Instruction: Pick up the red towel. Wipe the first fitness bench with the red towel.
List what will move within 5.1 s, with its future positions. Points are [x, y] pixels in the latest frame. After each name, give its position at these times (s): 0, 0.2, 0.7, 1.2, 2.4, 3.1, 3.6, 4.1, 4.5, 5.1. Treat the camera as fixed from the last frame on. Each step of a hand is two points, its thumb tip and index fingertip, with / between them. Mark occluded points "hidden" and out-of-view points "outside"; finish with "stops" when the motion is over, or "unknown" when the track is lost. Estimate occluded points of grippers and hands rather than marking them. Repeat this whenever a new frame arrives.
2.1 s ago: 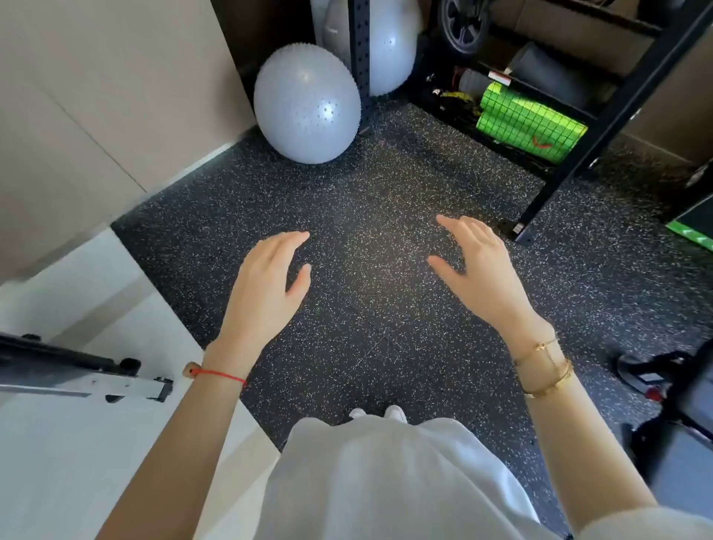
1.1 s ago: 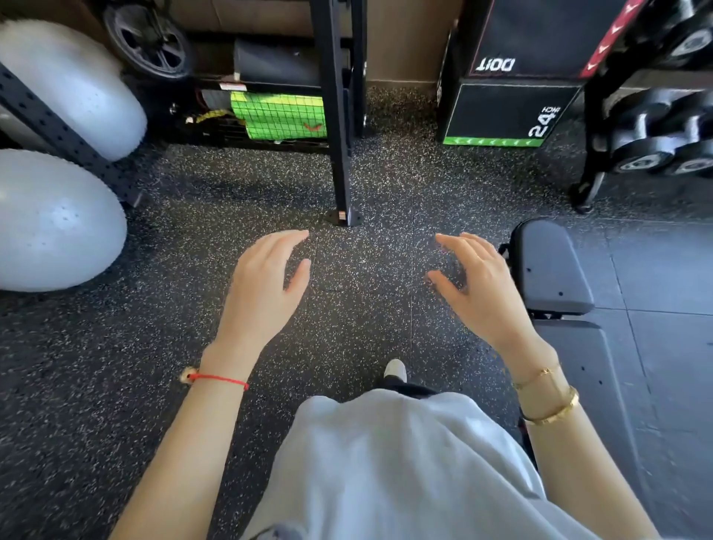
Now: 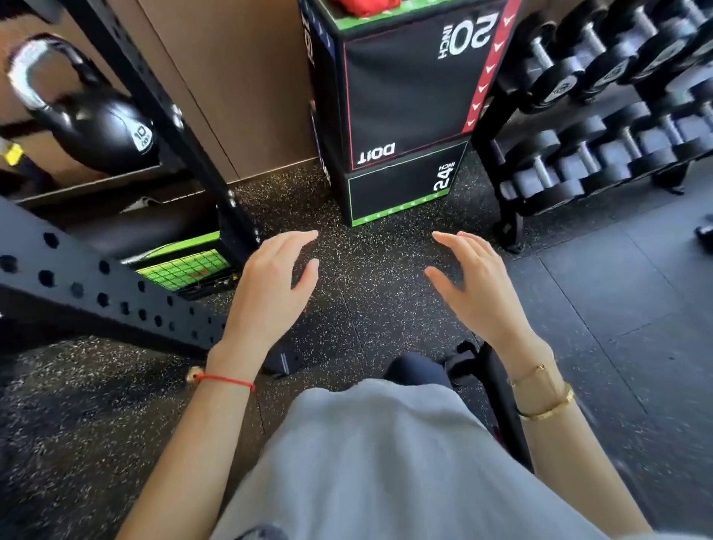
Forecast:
red towel: [368, 6] [368, 6] [368, 6] [368, 6] [354, 5] outside outside [441, 42] [443, 98] [479, 242]
left hand: [311, 261]/[314, 231] [328, 201]/[332, 177] [381, 56]/[381, 40] [371, 2]/outside [340, 15]/[335, 8] [344, 12]/[342, 3] outside [397, 11]/[407, 8] [412, 44]/[424, 45] [463, 168]/[477, 171]
right hand: [430, 269]/[437, 234] [435, 216]/[443, 189] [459, 64]/[461, 45] [438, 3]/outside outside outside outside [438, 30]/[450, 34] [439, 85]/[451, 91] [477, 229]/[492, 242]

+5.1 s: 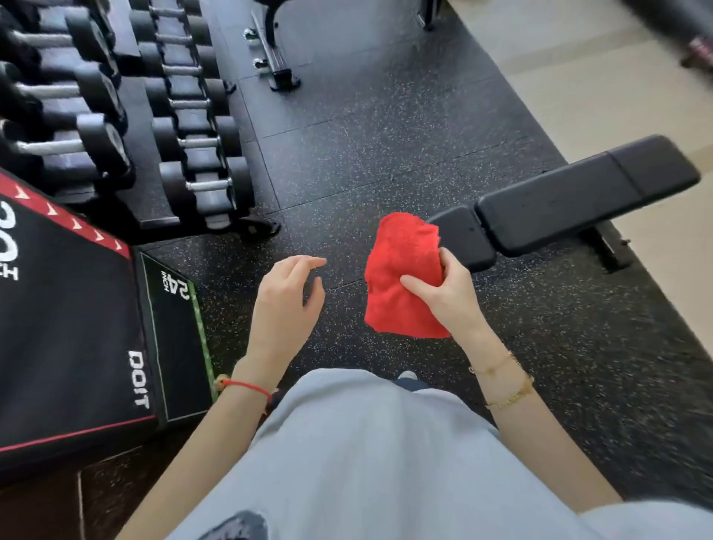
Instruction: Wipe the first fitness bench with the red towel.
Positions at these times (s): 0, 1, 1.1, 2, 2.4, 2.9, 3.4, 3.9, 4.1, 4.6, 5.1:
red towel: [403, 276] [531, 186] [534, 182] [482, 232] [475, 248] [475, 251] [465, 248] [451, 260] [456, 268] [467, 259] [463, 259]
left hand: [313, 281]/[320, 264] [454, 191]/[461, 179] [457, 188]/[463, 177] [427, 251]/[427, 241] [418, 256]/[416, 246] [416, 257]/[412, 248] [400, 264]/[400, 254] [398, 265]/[396, 255] [407, 258]/[405, 250] [417, 253]/[413, 246] [416, 254]/[413, 246]
right hand: [403, 278]/[416, 265] [507, 209]/[517, 196] [511, 205]/[519, 192] [469, 240]/[475, 231] [465, 242]/[471, 219] [455, 250]/[451, 233] [443, 242]/[436, 228] [428, 258]/[418, 245] [434, 271]/[423, 257] [446, 260]/[437, 244] [442, 260]/[433, 245]

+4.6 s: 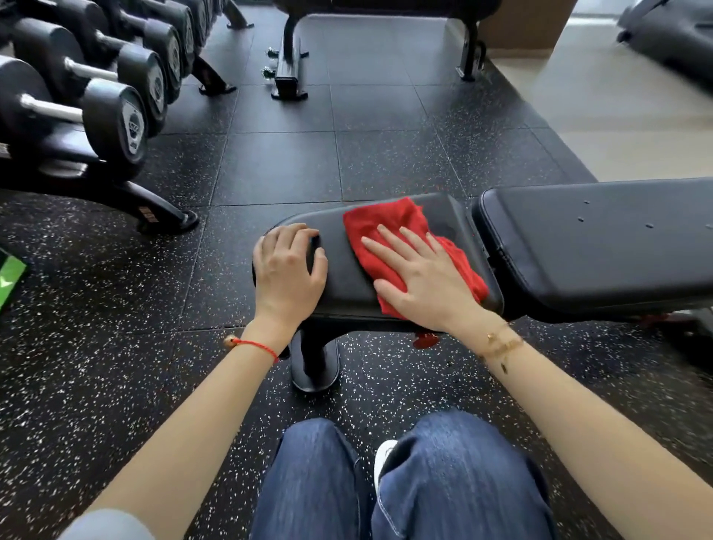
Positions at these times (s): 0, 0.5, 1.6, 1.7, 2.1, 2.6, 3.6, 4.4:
red towel: [405, 254] [396, 253] [438, 259] [439, 254] [425, 262] [376, 252] [414, 230] [419, 270]
left hand: [316, 250]/[313, 235] [314, 253]/[312, 234] [314, 252]/[312, 233] [314, 253]/[313, 234] [313, 253]/[313, 234] [296, 252]/[296, 217] [307, 255]/[310, 235] [306, 256]/[310, 235]
right hand: [378, 280]/[367, 239] [370, 278]/[357, 238] [411, 281]/[401, 242] [414, 269]/[405, 233] [399, 288]/[386, 247] [354, 278]/[337, 241] [378, 240]/[372, 207] [393, 294]/[380, 251]

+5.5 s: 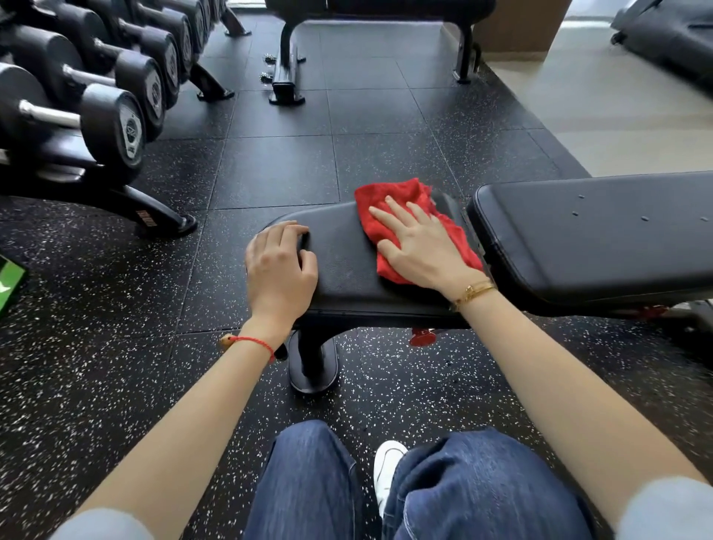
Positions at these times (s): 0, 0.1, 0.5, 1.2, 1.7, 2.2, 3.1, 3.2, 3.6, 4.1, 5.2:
red towel: [410, 229] [400, 246] [432, 231] [407, 226] [432, 228] [410, 258] [568, 243] [560, 245] [560, 237] [578, 219] [595, 243]
left hand: [303, 252]/[303, 231] [303, 252]/[302, 232] [302, 251]/[303, 230] [303, 252]/[305, 232] [302, 250]/[304, 230] [303, 253]/[303, 232] [481, 252]/[471, 227] [478, 251]/[464, 227] [469, 255]/[463, 235] [470, 255]/[464, 235] [491, 242]/[485, 231]
right hand: [379, 241]/[372, 207] [375, 264]/[361, 228] [408, 235]/[402, 207] [384, 229]/[375, 207] [416, 228]/[408, 208] [396, 270]/[379, 245] [555, 252]/[548, 221] [539, 261]/[529, 225] [546, 253]/[529, 223] [576, 210]/[564, 193] [573, 260]/[549, 236]

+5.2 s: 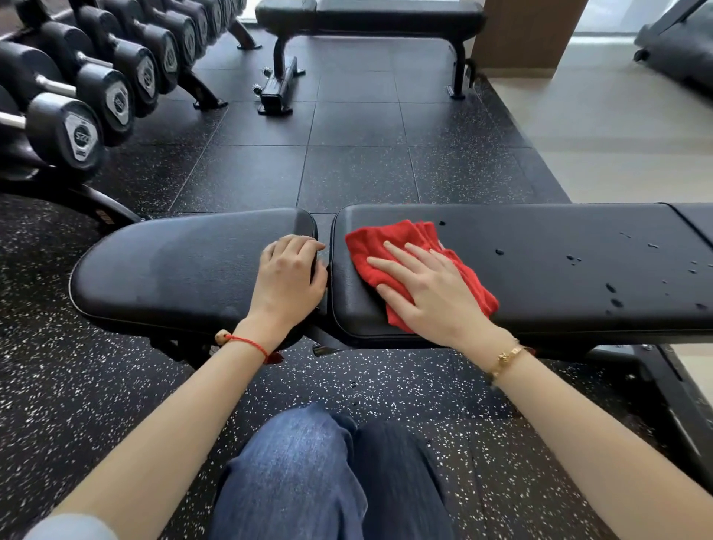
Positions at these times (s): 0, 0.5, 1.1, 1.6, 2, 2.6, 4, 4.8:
red towel: [413, 271] [416, 276] [412, 268] [384, 276] [391, 231] [396, 230] [388, 267] [417, 249]
left hand: [317, 262]/[319, 250] [306, 276]/[312, 261] [294, 281]/[295, 261] [287, 278]/[286, 259] stops
right hand: [381, 288]/[372, 260] [383, 296]/[371, 265] [385, 288]/[371, 256] [354, 294]/[339, 268] [355, 238]/[348, 215] [363, 236]/[354, 213] [357, 286]/[342, 260] [389, 259]/[377, 230]

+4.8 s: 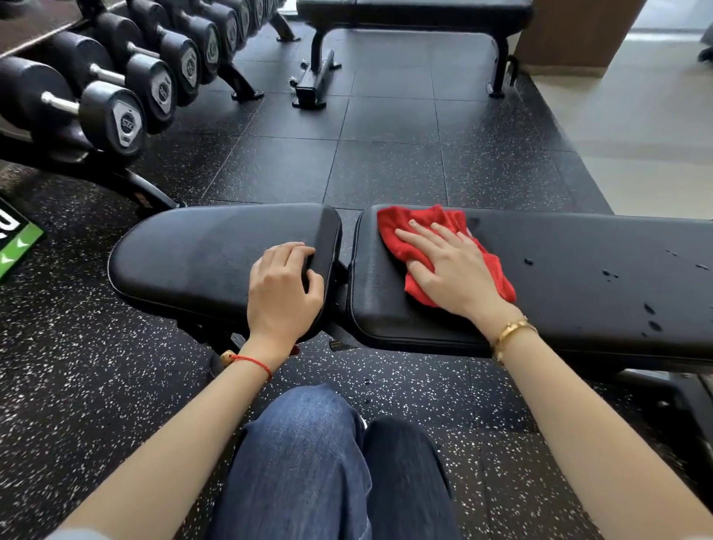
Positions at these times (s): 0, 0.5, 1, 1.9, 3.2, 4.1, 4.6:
red towel: [441, 254] [413, 281] [423, 254] [425, 281] [515, 286] [518, 250] [516, 255]
left hand: [308, 274]/[308, 255] [307, 273]/[308, 254] [308, 273]/[308, 255] [306, 274]/[308, 256] [408, 277]/[412, 261] stops
right hand: [411, 262]/[401, 231] [382, 302]/[365, 273] [385, 266]/[374, 234] [401, 298]/[383, 264] [481, 294]/[471, 258] [481, 249]/[476, 219] [488, 257]/[481, 225]

